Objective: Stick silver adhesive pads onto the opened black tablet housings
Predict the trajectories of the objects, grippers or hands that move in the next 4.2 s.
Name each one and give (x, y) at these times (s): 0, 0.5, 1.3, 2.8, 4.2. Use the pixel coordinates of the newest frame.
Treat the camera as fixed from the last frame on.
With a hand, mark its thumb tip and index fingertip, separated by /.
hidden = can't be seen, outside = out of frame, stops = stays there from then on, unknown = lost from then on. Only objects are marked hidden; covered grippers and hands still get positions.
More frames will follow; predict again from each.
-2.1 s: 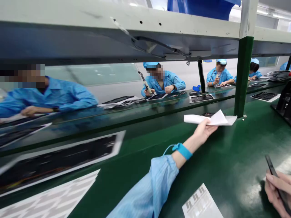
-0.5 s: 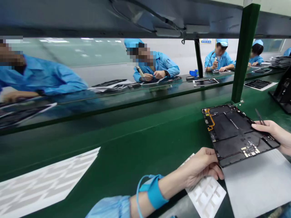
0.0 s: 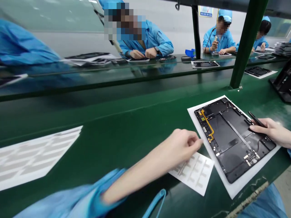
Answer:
opened black tablet housing: (233, 137) (232, 135) (229, 130) stops
black tweezers: (257, 121) (257, 117) (204, 132) (264, 145) (272, 161)
small sheet of silver adhesive pads: (193, 171) (207, 172) (208, 175) (198, 151) (198, 151)
left hand: (204, 150)/(199, 155) (198, 171)/(208, 157) (201, 177)/(203, 139) (206, 171)/(216, 156) (230, 177)/(241, 174)
right hand: (247, 132)/(250, 132) (248, 122)/(253, 123) (195, 136)/(200, 141) (246, 148)/(252, 154) (248, 156)/(257, 169)

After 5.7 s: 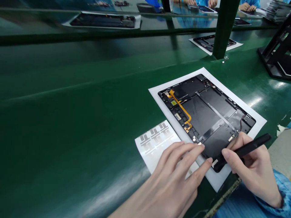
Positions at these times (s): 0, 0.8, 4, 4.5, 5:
opened black tablet housing: (207, 119) (207, 119) (78, 35) outside hidden
white foam sheet: (208, 123) (208, 123) (88, 48) outside hidden
black tweezers: (246, 149) (249, 158) hidden hidden hidden
small sheet of silver adhesive pads: (160, 151) (160, 151) (160, 151) (160, 151) (167, 153)
left hand: (189, 176)/(212, 162) (190, 176)/(210, 163) outside (70, 66)/(65, 55) (185, 176)/(190, 141)
right hand: (221, 149)/(229, 165) (221, 162)/(228, 169) unknown

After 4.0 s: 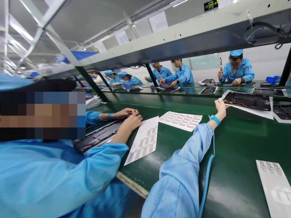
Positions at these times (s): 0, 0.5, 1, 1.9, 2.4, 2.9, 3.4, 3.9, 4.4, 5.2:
opened black tablet housing: (248, 101) (231, 107) (224, 106) (224, 106) (224, 106) (224, 106) (224, 106) (224, 106) hidden hidden
white foam sheet: (248, 105) (231, 108) (224, 108) (224, 108) (224, 108) (224, 108) (224, 108) (224, 108) hidden hidden
black tweezers: hidden hidden hidden hidden outside outside outside (283, 156) (281, 156) (280, 155)
small sheet of silver adhesive pads: (275, 191) (275, 191) (271, 183) (279, 192) (286, 194) (287, 195) (287, 199) (282, 176) stops
opened black tablet housing: (284, 113) (284, 113) (284, 113) (279, 108) outside outside outside stops
white foam sheet: (283, 115) (283, 115) (283, 115) (279, 110) outside outside stops
left hand: (226, 97)/(224, 97) (247, 112)/(246, 108) outside (285, 214)/outside (284, 198)/(290, 184) (285, 195)/(288, 184) (281, 200)/(285, 159) (285, 194)/(278, 156) (284, 197)/(280, 155) (285, 197)/(281, 158)

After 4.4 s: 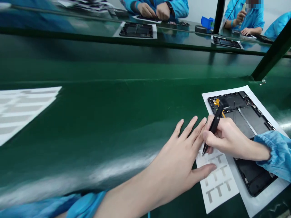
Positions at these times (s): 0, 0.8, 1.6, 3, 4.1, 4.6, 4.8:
black tweezers: (213, 128) (212, 128) outside outside outside outside outside
left hand: (215, 165)/(212, 123) (215, 163)/(213, 125) (251, 203)/(247, 199) (251, 201)/(247, 195) unknown
right hand: (203, 136)/(209, 142) (199, 133)/(207, 138) (280, 174)/(286, 187) (276, 176)/(283, 193) (272, 178)/(280, 193) (262, 173)/(269, 190) (262, 173)/(267, 187)

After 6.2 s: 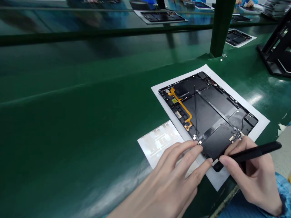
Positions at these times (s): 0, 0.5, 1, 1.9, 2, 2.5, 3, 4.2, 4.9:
black tweezers: (250, 153) (252, 158) (245, 148) (245, 144) (245, 142) (211, 144) (209, 143) (208, 142) (242, 143)
left hand: (191, 174)/(212, 162) (194, 174)/(212, 163) (197, 181)/(213, 172) (200, 182)/(214, 168) (201, 180)/(215, 165) (191, 175)/(210, 167) (193, 178)/(210, 168) (194, 179)/(212, 168) (187, 158)/(207, 147)
right hand: (220, 157)/(226, 167) (220, 161)/(227, 169) (222, 162)/(229, 160) (220, 154)/(227, 157) (225, 150)/(231, 156) (216, 162)/(224, 165) (216, 165)/(225, 168) (216, 164)/(225, 163) (229, 144)/(231, 153)

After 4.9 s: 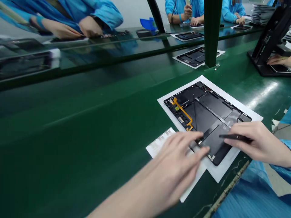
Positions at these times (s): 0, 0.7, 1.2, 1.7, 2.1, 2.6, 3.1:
black tweezers: (236, 137) (232, 150) (231, 141) (224, 137) (185, 101) (160, 73) hidden
small sheet of silver adhesive pads: (176, 163) (176, 163) (176, 163) (176, 163) (176, 163) (164, 144) (163, 145)
opened black tablet housing: (207, 119) (210, 117) (136, 73) (66, 72) hidden hidden hidden
white foam sheet: (208, 124) (211, 121) (139, 75) (67, 75) hidden hidden hidden
left hand: (190, 154)/(207, 144) (176, 88)/(172, 92) (100, 57)/(104, 63) (85, 91)/(76, 83) (136, 134)/(142, 131) (171, 144)/(183, 135) (161, 145)/(178, 132)
right hand: (224, 139)/(228, 148) (226, 150)/(225, 153) (225, 140)/(228, 148) (221, 139)/(226, 146) (186, 104)/(188, 101) (161, 77)/(163, 72) unknown

